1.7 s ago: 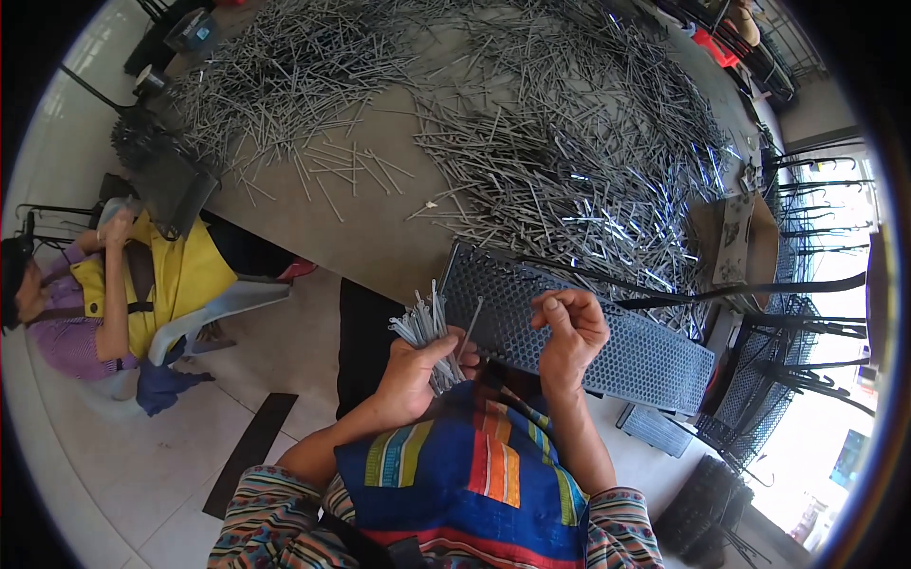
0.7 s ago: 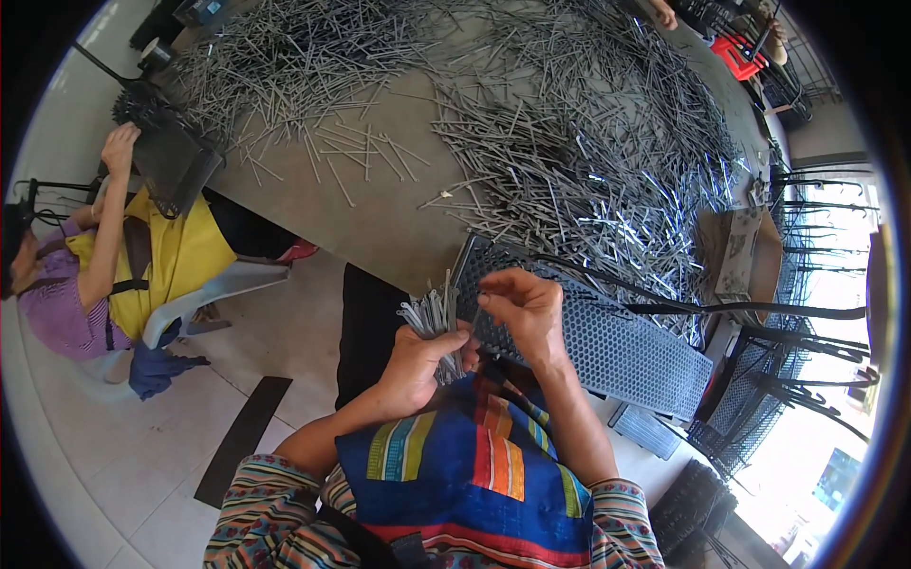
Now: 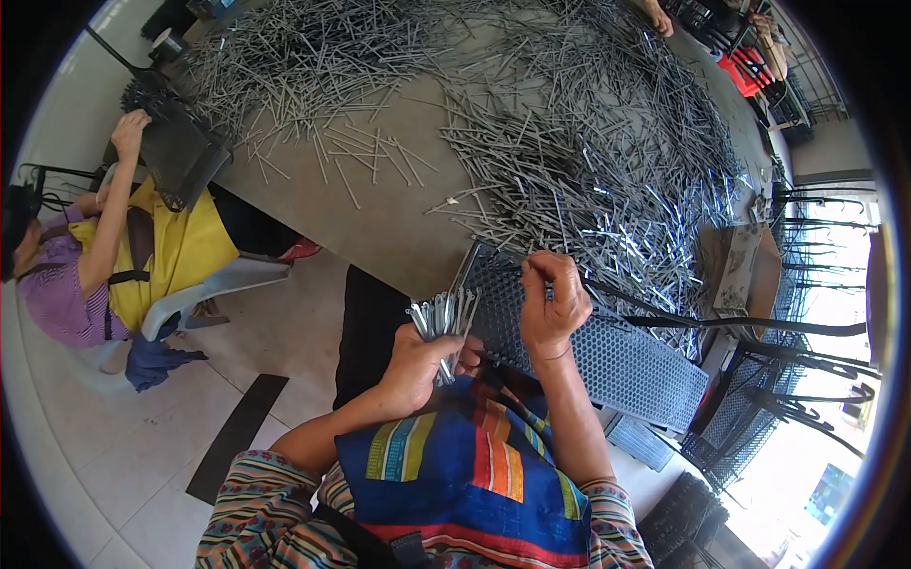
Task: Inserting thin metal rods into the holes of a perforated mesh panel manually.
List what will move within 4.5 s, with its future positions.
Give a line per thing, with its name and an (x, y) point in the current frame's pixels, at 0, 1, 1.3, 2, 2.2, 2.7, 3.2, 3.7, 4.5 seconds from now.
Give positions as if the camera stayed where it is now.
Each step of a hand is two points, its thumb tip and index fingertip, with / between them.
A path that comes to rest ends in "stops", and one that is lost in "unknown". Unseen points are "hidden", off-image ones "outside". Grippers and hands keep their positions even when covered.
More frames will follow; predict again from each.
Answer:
thin metal rod: hidden (475, 317) (485, 322) (497, 270) hidden hidden hidden hidden hidden
thin metal rod: hidden hidden hidden (478, 316) (489, 326) (515, 268) hidden hidden hidden
thin metal rod: hidden hidden hidden hidden hidden (479, 319) (476, 314) (486, 322) (534, 298)
right hand: (533, 263)/(537, 262) (504, 283)/(508, 269) (499, 296)/(513, 273) (504, 280)/(505, 273) (503, 298)/(506, 292) (530, 270)/(533, 268) (515, 280)/(511, 269) (494, 318)/(499, 308) (557, 298)/(564, 299)

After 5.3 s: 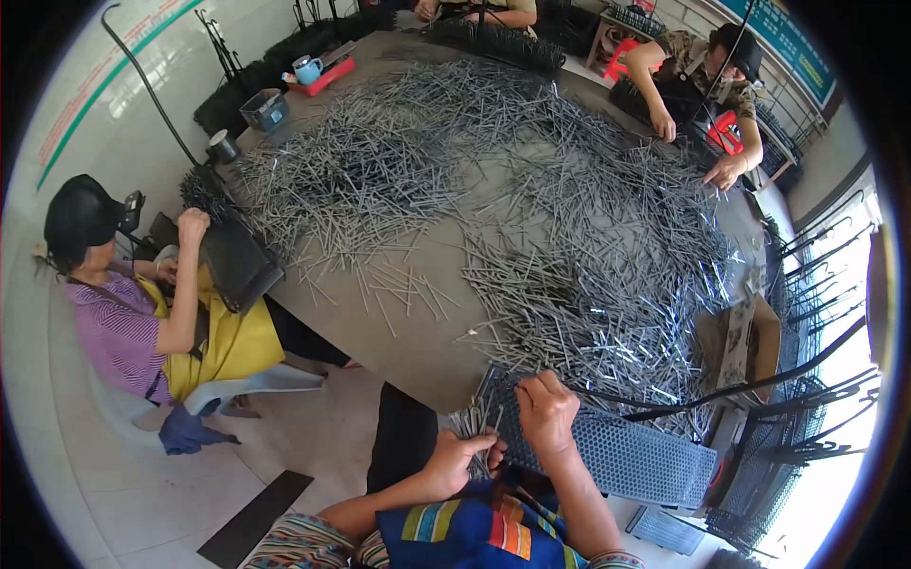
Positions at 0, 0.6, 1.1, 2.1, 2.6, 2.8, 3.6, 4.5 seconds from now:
thin metal rod: (495, 424) (510, 439) (533, 388) hidden hidden hidden hidden hidden
thin metal rod: hidden hidden hidden (520, 429) (528, 387) hidden hidden hidden
thin metal rod: hidden hidden hidden hidden (507, 417) (507, 416) (511, 431) (546, 392)
right hand: (522, 388)/(525, 387) (521, 416)/(523, 410) (548, 386)/(549, 386) (540, 411)/(543, 410) (540, 389)/(540, 385) (536, 387)/(534, 378) (534, 405)/(533, 400) (568, 387)/(569, 387)

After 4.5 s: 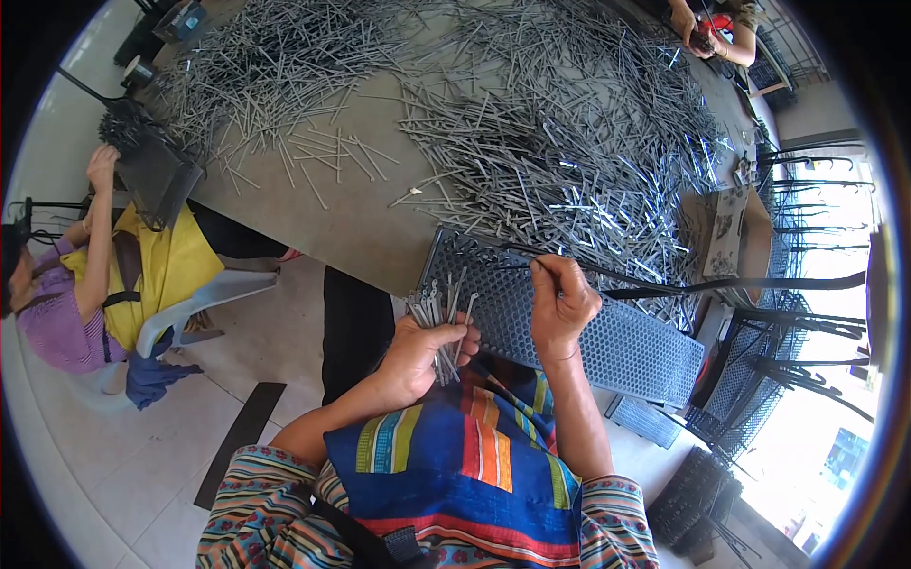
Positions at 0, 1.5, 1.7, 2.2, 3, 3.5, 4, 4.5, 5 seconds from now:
bundle of thin metal rods: (437, 326) (453, 342) (454, 351) (451, 364) (448, 345) (451, 333) stops
thin metal rod: hidden hidden hidden hidden (503, 345) (525, 271) (520, 274) hidden hidden
thin metal rod: hidden hidden hidden hidden (479, 317) (488, 320) (489, 317) (547, 284) (528, 271)
left hand: (463, 328)/(467, 320) (474, 351)/(483, 338) (476, 364)/(483, 354) (476, 381)/(480, 372) (479, 355)/(482, 350) (477, 339)/(482, 334) (479, 337)/(483, 331) (478, 335)/(485, 328) (483, 341)/(486, 335)
right hand: (542, 261)/(544, 260) (525, 270)/(525, 270) (522, 263)/(522, 263) (516, 266)/(515, 263) (525, 327)/(530, 325) (549, 273)/(553, 273) (529, 284)/(533, 276) (576, 289)/(579, 289) (546, 274)/(548, 271)

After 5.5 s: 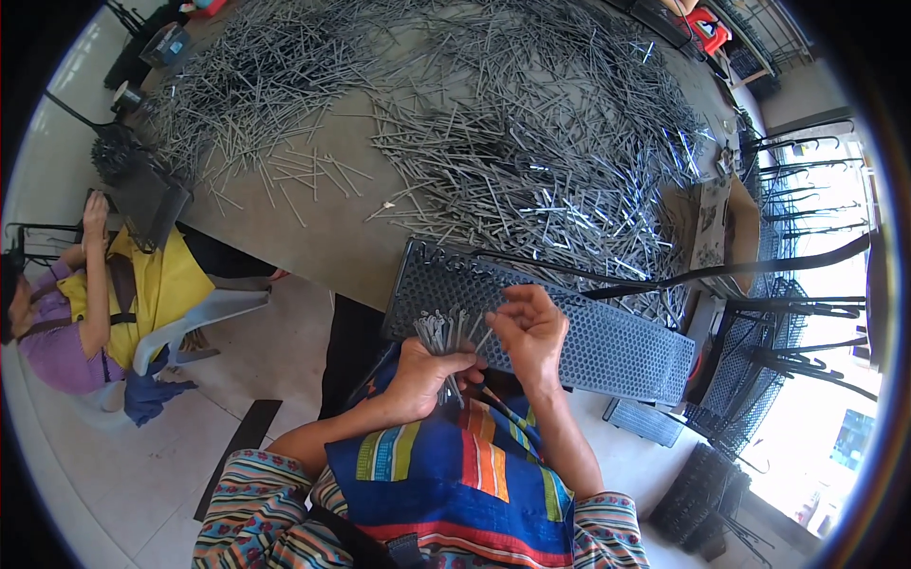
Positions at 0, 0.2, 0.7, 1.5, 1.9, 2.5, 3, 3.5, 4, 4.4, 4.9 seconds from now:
bundle of thin metal rods: (446, 347) (447, 351) (445, 343) (449, 342) (446, 342) (448, 345) (460, 350) (448, 341) (456, 343) (456, 345) (465, 347)
thin metal rod: (481, 341) (490, 346) (523, 293) (504, 292) hidden hidden hidden hidden hidden hidden hidden
thin metal rod: hidden (477, 330) (480, 323) (473, 327) (522, 306) hidden hidden hidden hidden hidden hidden
thin metal rod: hidden hidden hidden hidden hidden (484, 333) (493, 346) (518, 335) (527, 288) (515, 284) hidden
thin metal rod: hidden hidden hidden hidden hidden hidden hidden (481, 332) (488, 331) (488, 333) (500, 334)
left hand: (471, 358)/(469, 348) (472, 361)/(473, 353) (468, 350)/(475, 344) (470, 347)/(477, 346) (469, 346)/(477, 335) (475, 351)/(476, 344) (487, 357)/(488, 352) (475, 345)/(478, 344) (478, 346)/(482, 345) (479, 347)/(483, 344) (486, 349)/(492, 345)
right hand: (493, 316)/(502, 301) (501, 323)/(506, 311) (546, 295)/(549, 294) (517, 297)/(519, 288) (552, 299)/(554, 298) (521, 294)/(523, 281) (504, 328)/(507, 324) (541, 320)/(546, 321) (552, 289)/(559, 293) (531, 287)/(535, 287) (524, 314)/(528, 304)

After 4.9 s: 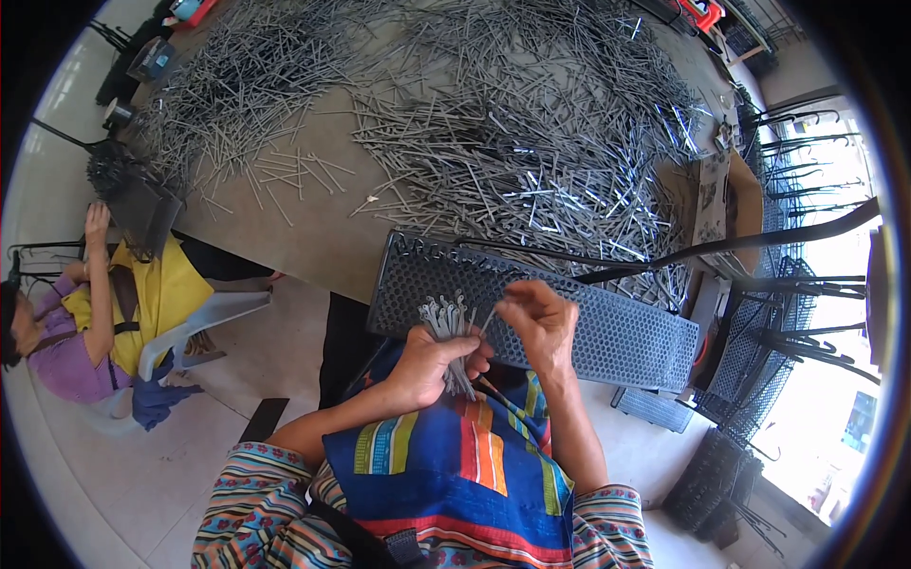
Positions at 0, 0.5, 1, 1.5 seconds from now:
bundle of thin metal rods: (450, 337) (447, 336) (453, 370) (442, 339)
thin metal rod: (485, 323) (526, 279) (529, 279) (517, 274)
left hand: (472, 338)/(478, 334) (469, 338)/(474, 330) (465, 390)/(474, 388) (459, 352)/(466, 350)
right hand: (509, 301)/(513, 290) (560, 280)/(563, 280) (550, 280)/(552, 280) (532, 279)/(533, 271)

